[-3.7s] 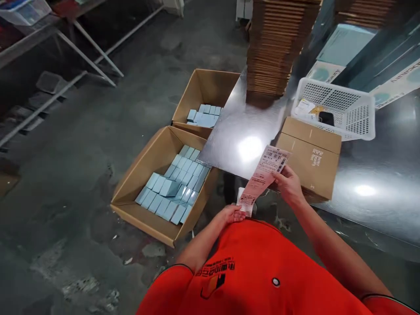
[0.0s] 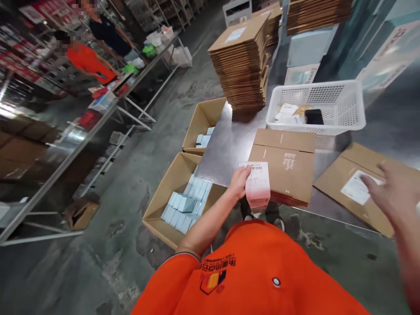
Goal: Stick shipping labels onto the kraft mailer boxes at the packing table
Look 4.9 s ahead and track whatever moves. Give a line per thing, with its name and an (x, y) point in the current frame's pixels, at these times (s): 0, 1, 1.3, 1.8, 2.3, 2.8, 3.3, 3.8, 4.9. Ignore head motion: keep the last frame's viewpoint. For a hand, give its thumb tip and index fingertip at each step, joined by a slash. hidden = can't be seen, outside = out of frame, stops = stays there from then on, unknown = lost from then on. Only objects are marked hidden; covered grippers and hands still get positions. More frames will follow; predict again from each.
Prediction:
strip of shipping labels: (258, 188) (275, 170) stops
long white shipping label: (258, 177) (275, 152) (268, 155) (267, 154) (268, 150) (271, 147) (268, 150) stops
left hand: (255, 163)/(255, 169) (276, 172)/(261, 167) (272, 174)/(268, 170) (271, 175)/(266, 169) (269, 174)/(268, 168) (268, 176)/(261, 163) (268, 176)/(266, 164) (267, 177)/(262, 165) (267, 178)/(263, 167)

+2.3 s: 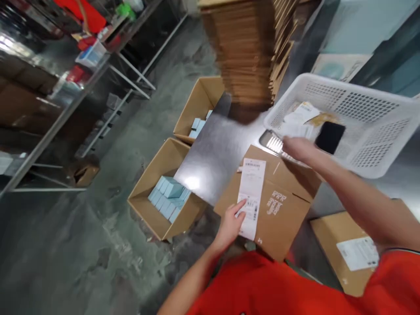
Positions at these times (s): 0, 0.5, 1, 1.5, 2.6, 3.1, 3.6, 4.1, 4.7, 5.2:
strip of shipping labels: (250, 201) (249, 205) (249, 208) (249, 207) (250, 206) (250, 206) (250, 205) (247, 207) (241, 215) (239, 220)
black and white pen: hidden (256, 196) (257, 205) (254, 204) (259, 205) (260, 205) (260, 204) (272, 196) (275, 176) (277, 158)
long white shipping label: (253, 178) (255, 179) (250, 182) (249, 180) (251, 179) (251, 179) (251, 179) (249, 183) (240, 192) (244, 200)
left hand: (243, 214)/(246, 201) (241, 216)/(240, 192) (241, 217)/(245, 197) (239, 216)/(240, 196) (240, 216)/(242, 197) (240, 216)/(241, 197) (240, 216)/(242, 197) (238, 217)/(241, 198) (236, 221)/(240, 212) (230, 222)/(235, 213)
right hand: (279, 148)/(287, 147) (245, 191)/(246, 184) (244, 194)/(245, 192) (242, 198)/(242, 199) (248, 197)/(247, 197) (249, 197)/(248, 197) (248, 197)/(247, 198) (258, 185)/(261, 181) (306, 143)/(296, 141) (240, 185)/(237, 183)

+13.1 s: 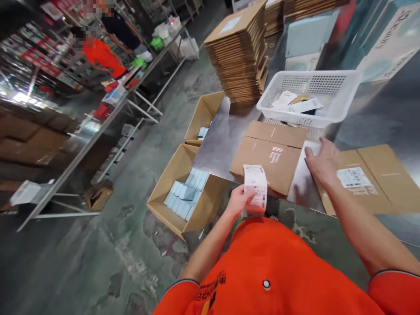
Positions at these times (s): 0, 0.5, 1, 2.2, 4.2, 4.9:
strip of shipping labels: (255, 190) (263, 190) (263, 192) (236, 182) (242, 186) (243, 185)
flat kraft mailer box: (367, 180) (347, 179) stops
white shipping label: (353, 178) (341, 182) (345, 180) stops
white shipping label: (255, 177) (265, 177) (264, 176) (309, 135) (274, 162) (274, 161)
left hand: (259, 191)/(257, 188) (264, 195)/(261, 192) (266, 195)/(265, 196) (233, 180)/(250, 175) (245, 184)/(246, 190) unknown
right hand: (307, 148)/(320, 139) (333, 199)/(328, 185) (284, 184)/(279, 180) (303, 138)/(295, 146) (275, 151)/(284, 142) (280, 158)/(287, 148)

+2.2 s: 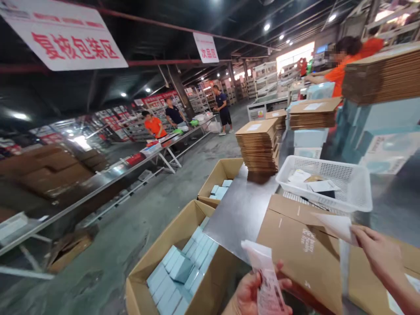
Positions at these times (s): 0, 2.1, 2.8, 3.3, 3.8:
strip of shipping labels: (266, 278) (266, 282) (267, 281) (268, 280) (289, 312)
flat kraft mailer box: (302, 249) (302, 249) (302, 249) (300, 243) outside
white shipping label: (336, 227) (298, 246) (299, 246) (299, 247) outside
left hand: (264, 277)/(280, 269) (270, 279)/(271, 290) unknown
right hand: (331, 229)/(323, 235) (298, 233)/(305, 223) (307, 245)/(310, 232) (335, 263)/(344, 261) outside

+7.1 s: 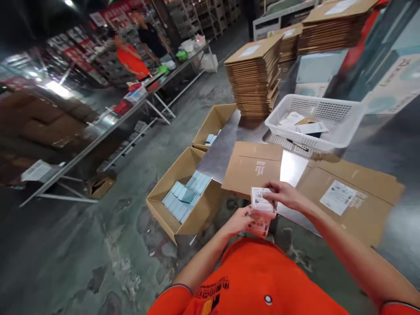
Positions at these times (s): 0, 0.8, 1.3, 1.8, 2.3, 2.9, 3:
strip of shipping labels: (261, 214) (238, 207) (226, 181) (262, 201) (249, 203) (240, 209) (222, 199)
flat kraft mailer box: (253, 168) (253, 168) (253, 168) (293, 180) (341, 196) stops
white shipping label: (262, 199) (252, 172) (252, 172) (287, 182) (334, 195) stops
white shipping label: hidden (241, 197) (227, 172) (265, 189) (252, 198) (249, 172) (248, 172)
left hand: (261, 217)/(262, 209) (234, 211)/(234, 212) (225, 186)/(230, 185) (257, 206)/(256, 213) (248, 203)/(245, 188) (238, 214)/(237, 216) (224, 203)/(225, 208)
right hand: (267, 192)/(265, 186) (250, 163)/(253, 156) (243, 186)/(243, 176) unknown

